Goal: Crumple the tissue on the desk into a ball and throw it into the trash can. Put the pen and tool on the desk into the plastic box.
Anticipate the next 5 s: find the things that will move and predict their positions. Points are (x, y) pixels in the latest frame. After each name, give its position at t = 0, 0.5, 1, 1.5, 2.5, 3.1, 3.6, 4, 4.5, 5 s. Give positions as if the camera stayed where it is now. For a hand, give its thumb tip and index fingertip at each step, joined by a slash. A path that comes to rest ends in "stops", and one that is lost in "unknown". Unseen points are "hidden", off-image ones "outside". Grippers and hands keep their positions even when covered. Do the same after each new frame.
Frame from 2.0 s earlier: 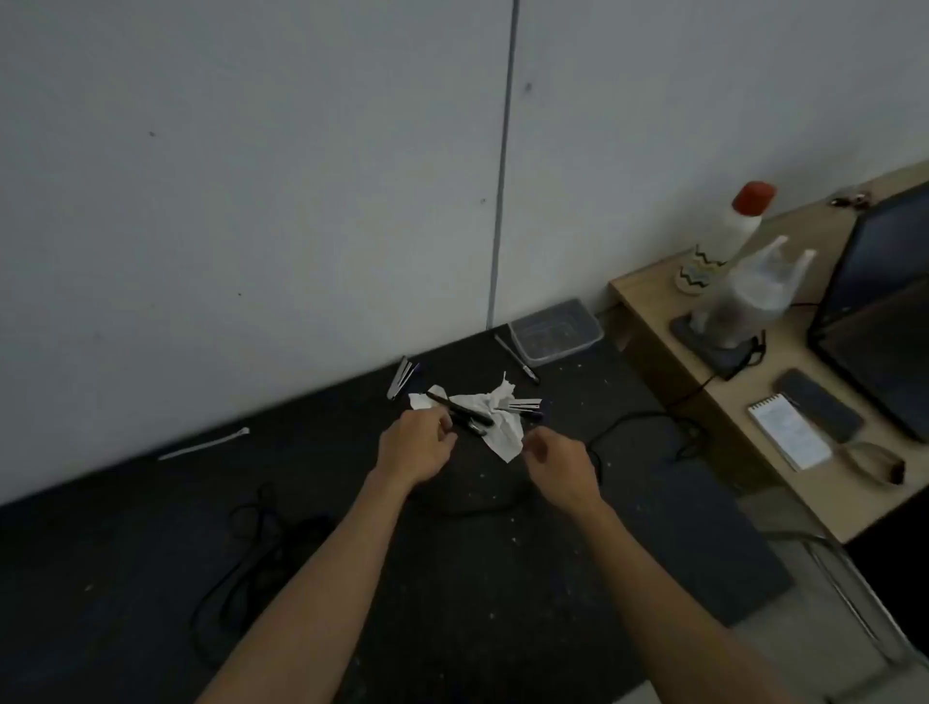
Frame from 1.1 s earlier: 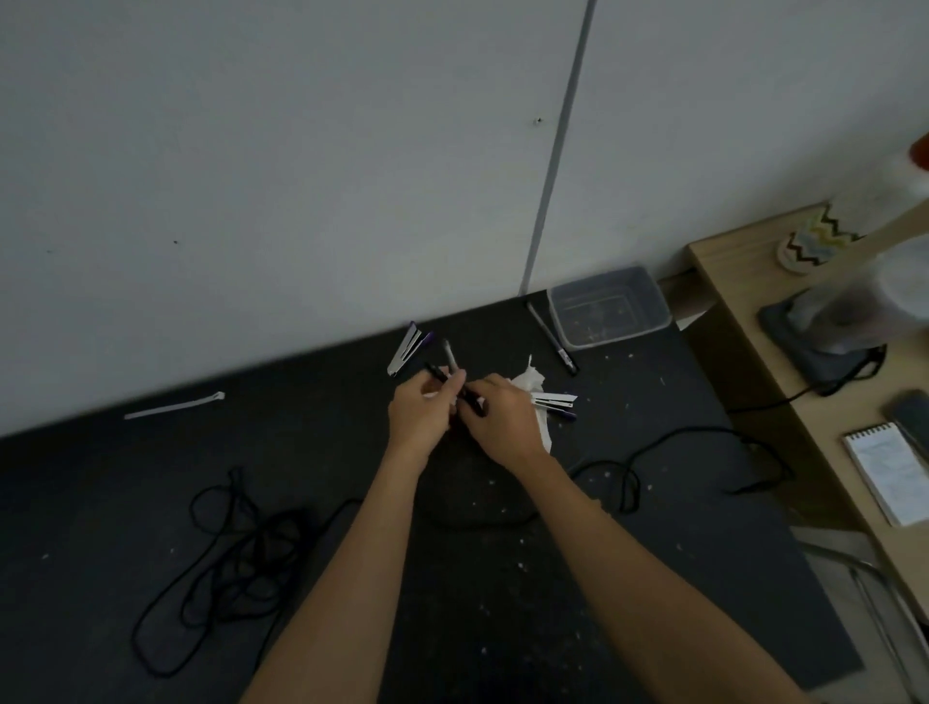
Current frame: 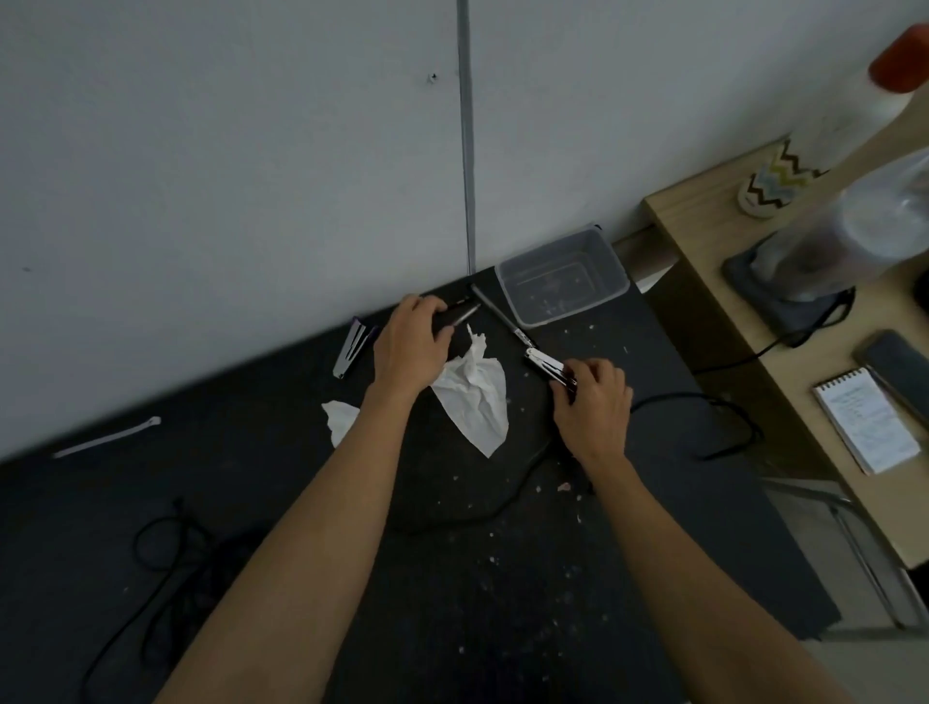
large white tissue: (475, 395) (454, 393) (351, 433) (33, 609) outside outside outside outside hidden hidden
small white tissue: (340, 420) (366, 427) hidden hidden hidden hidden outside outside hidden hidden
black marker pen: (444, 308) (421, 314) stops
clear pen with black grip: (459, 319) (441, 334) stops
left hand: (449, 326)/(444, 305) (386, 444)/(371, 408) (339, 442)/(347, 424) (1, 655)/outside outside outside outside outside outside (399, 519)/(394, 515)
right hand: (556, 387)/(569, 366) (462, 408)/(458, 381) (371, 439)/(357, 431) (111, 622)/(99, 599) outside outside outside outside outside (452, 508)/(448, 494)

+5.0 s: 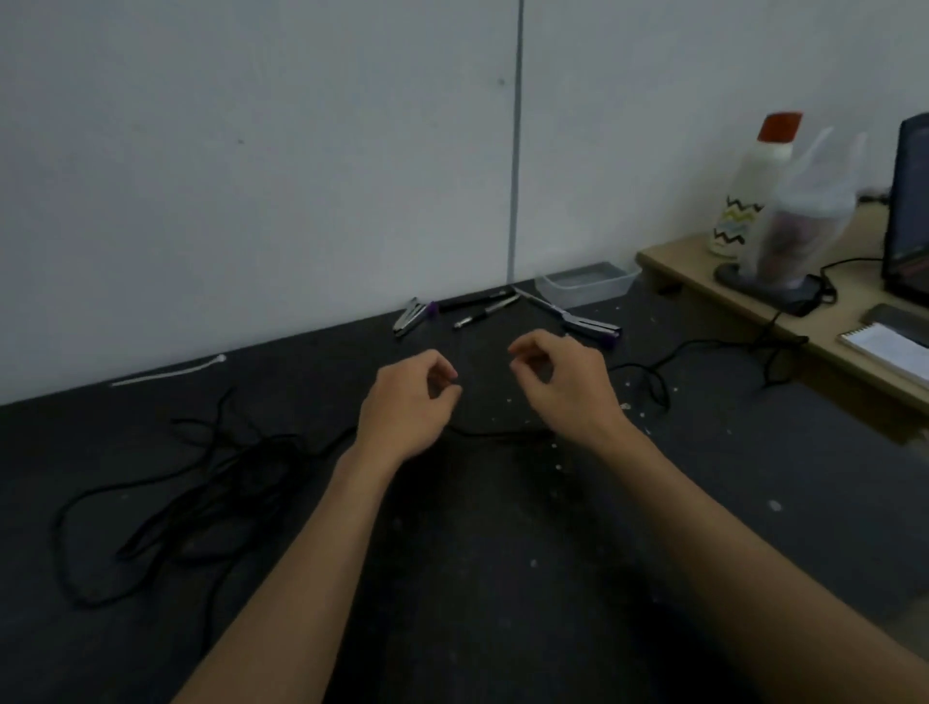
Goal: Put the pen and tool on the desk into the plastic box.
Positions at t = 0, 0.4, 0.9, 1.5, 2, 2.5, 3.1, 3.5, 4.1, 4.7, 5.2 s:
silver and purple stapler: (591, 329) (588, 322) (580, 333) (581, 274) stops
silver and purple stapler: (414, 315) (414, 315) (414, 315) (414, 315) (414, 315) (414, 315) (414, 315) (414, 315) (414, 315) (419, 308) (565, 251)
black marker pen: (472, 300) (472, 300) (472, 300) (472, 300) (472, 300) (472, 300) (493, 296) (563, 238) (561, 256) (591, 264) (591, 264)
clear pen with black grip: (486, 312) (486, 312) (501, 301) (545, 244) (586, 263) stops
slim grey pen: (540, 302) (540, 302) (540, 302) (540, 302) (540, 302) (540, 294) (575, 249) (593, 275) (594, 264) (595, 251) (595, 251)
left hand: (459, 387)/(455, 380) (523, 331)/(522, 326) (493, 304)/(489, 289) (534, 250)/(539, 243) (578, 258)/(579, 259) (511, 261)/(515, 261) (485, 298)/(485, 295) (553, 240)/(555, 237) (561, 250)/(562, 248) (421, 318)/(413, 313) (565, 254)/(561, 246)
right hand: (516, 365)/(510, 352) (596, 313)/(594, 302) (582, 329)/(582, 317) (589, 270)/(576, 268) (614, 255)/(601, 247) (560, 324)/(569, 320) (617, 259)/(607, 254) (616, 269)/(603, 270) (582, 258)/(577, 253) (532, 289)/(523, 279) (615, 274)/(638, 257)

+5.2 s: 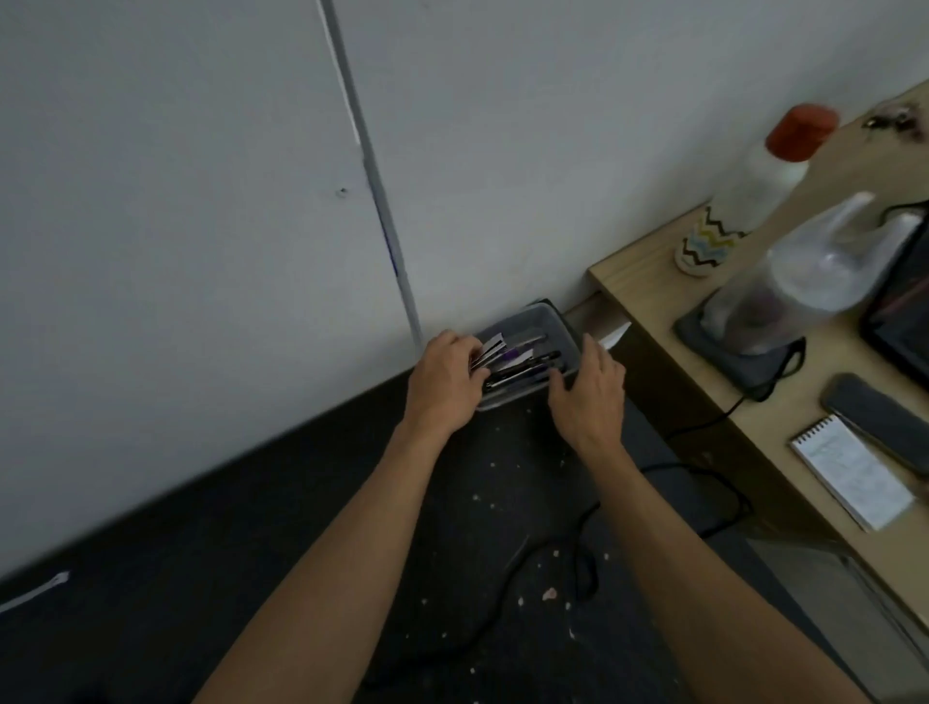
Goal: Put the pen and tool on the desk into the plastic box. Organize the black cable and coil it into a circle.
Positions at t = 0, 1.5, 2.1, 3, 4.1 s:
silver and purple stapler: (488, 353) (512, 357) stops
long black cable: (515, 573) (515, 573) (515, 573) outside (139, 660)
left hand: (488, 366)/(483, 344) outside outside outside outside
right hand: (551, 371)/(582, 337) outside outside outside outside

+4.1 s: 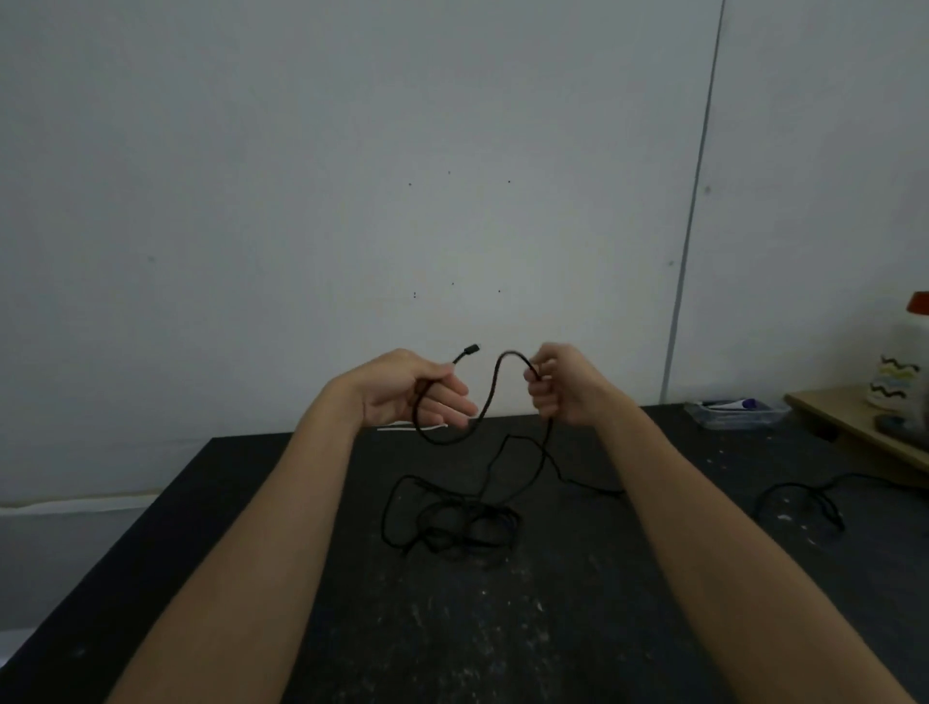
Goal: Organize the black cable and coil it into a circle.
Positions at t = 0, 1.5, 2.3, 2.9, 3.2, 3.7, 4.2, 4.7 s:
long black cable: (472, 472) (478, 432) (456, 433) (455, 425) (465, 403) (401, 352) (444, 390) (453, 376)
left hand: (451, 368)/(462, 395) (441, 304)/(456, 325) (394, 316)/(413, 334) (416, 337)/(436, 362) (423, 334)/(465, 345) (334, 267)/(346, 276) (422, 347)/(440, 359) (436, 337)/(450, 348)
right hand: (528, 366)/(538, 375) (497, 349)/(488, 365) (473, 410)/(466, 436) (457, 388)/(445, 413) (484, 380)/(475, 402) (525, 410)/(543, 438) (477, 349)/(458, 350) (445, 367)/(460, 378)

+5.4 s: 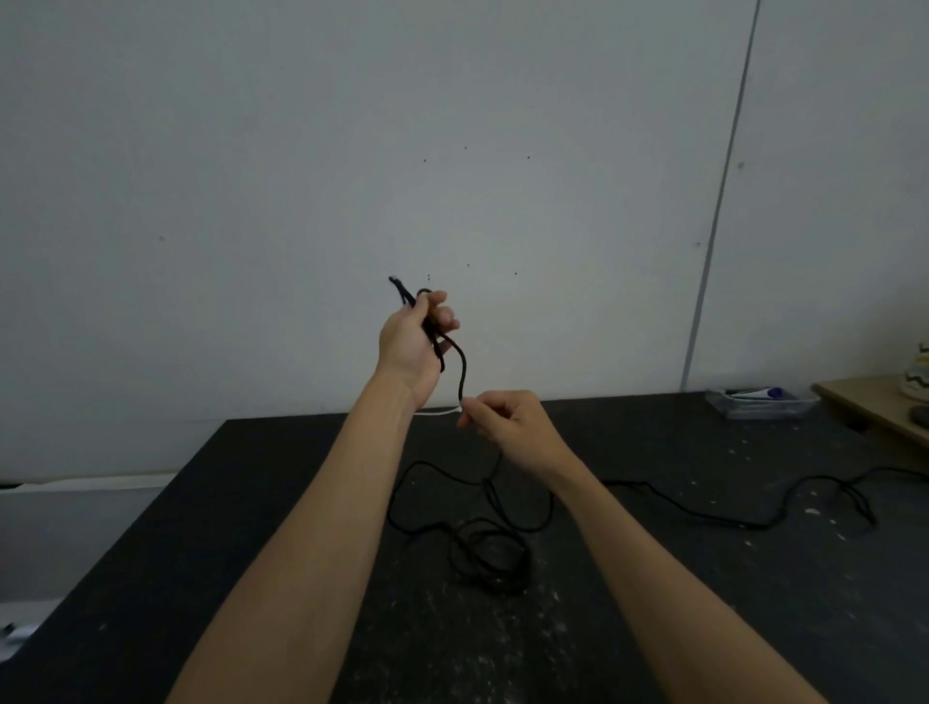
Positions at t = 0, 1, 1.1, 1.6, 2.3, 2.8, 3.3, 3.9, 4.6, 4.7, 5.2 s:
long black cable: (440, 348) (410, 396) (423, 410) (450, 434) (386, 362) (429, 365) (408, 380) (453, 426) (442, 396) (434, 391) (375, 377)
left hand: (419, 301)/(442, 303) (357, 359)/(368, 369) (385, 378)/(394, 381) (442, 392)/(461, 388) (358, 325)/(373, 314) (403, 326)/(421, 316) (400, 336)/(421, 333) (459, 390)/(475, 396) (427, 354)/(443, 350) (417, 351)/(433, 345) (361, 343)/(375, 336)
right hand: (466, 398)/(463, 428) (563, 366)/(544, 367) (535, 364)/(517, 366) (451, 387)/(440, 382) (530, 439)/(540, 473) (484, 443)/(476, 450) (537, 438)/(545, 457) (471, 373)/(473, 374) (461, 467)/(472, 433) (474, 477)/(467, 429) (564, 442)/(579, 466)

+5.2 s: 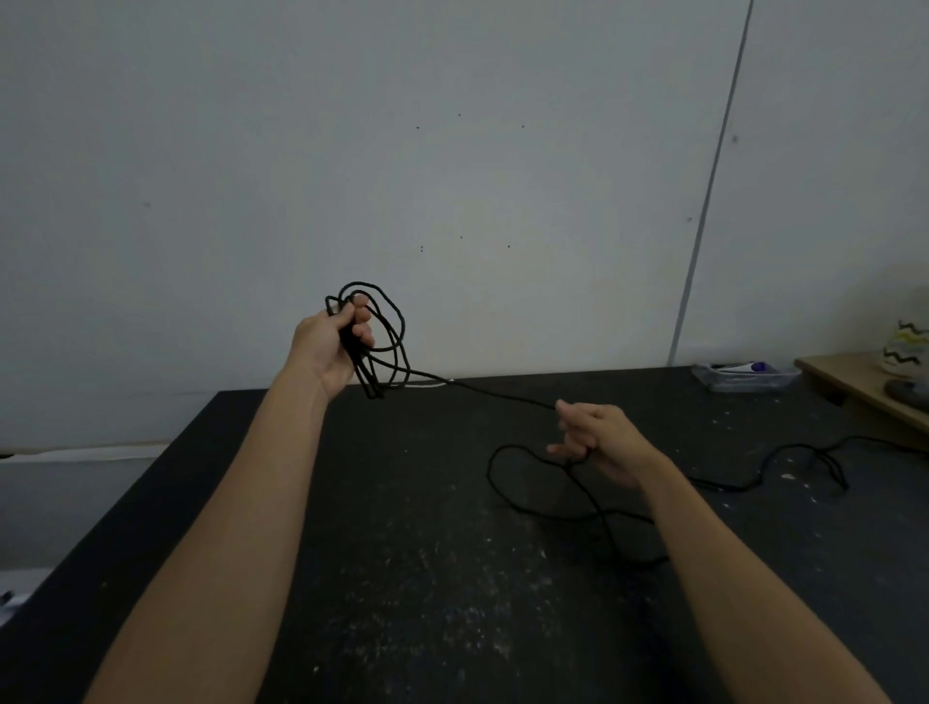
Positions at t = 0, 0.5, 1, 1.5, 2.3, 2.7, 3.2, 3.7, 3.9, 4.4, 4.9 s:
long black cable: (369, 344) (439, 392) (434, 386) (387, 349) (455, 395) (452, 397) (398, 361) (446, 405) (451, 406) (437, 377) (445, 407)
left hand: (354, 311)/(368, 304) (447, 362)/(460, 370) (440, 346)/(455, 340) (378, 317)/(391, 307) (456, 345)/(476, 358) (458, 347)/(472, 357) (382, 310)/(391, 318) (457, 354)/(470, 374) (456, 345)/(477, 376) (426, 337)/(442, 337) (450, 367)/(466, 378)
right hand: (554, 409)/(567, 431) (498, 358)/(476, 360) (449, 379)/(457, 380) (544, 447)/(583, 472) (470, 361)/(466, 379) (447, 376)/(459, 396) (535, 427)/(569, 459) (485, 365)/(486, 373) (475, 361)/(470, 361) (499, 434)/(497, 455) (561, 407)/(575, 427)

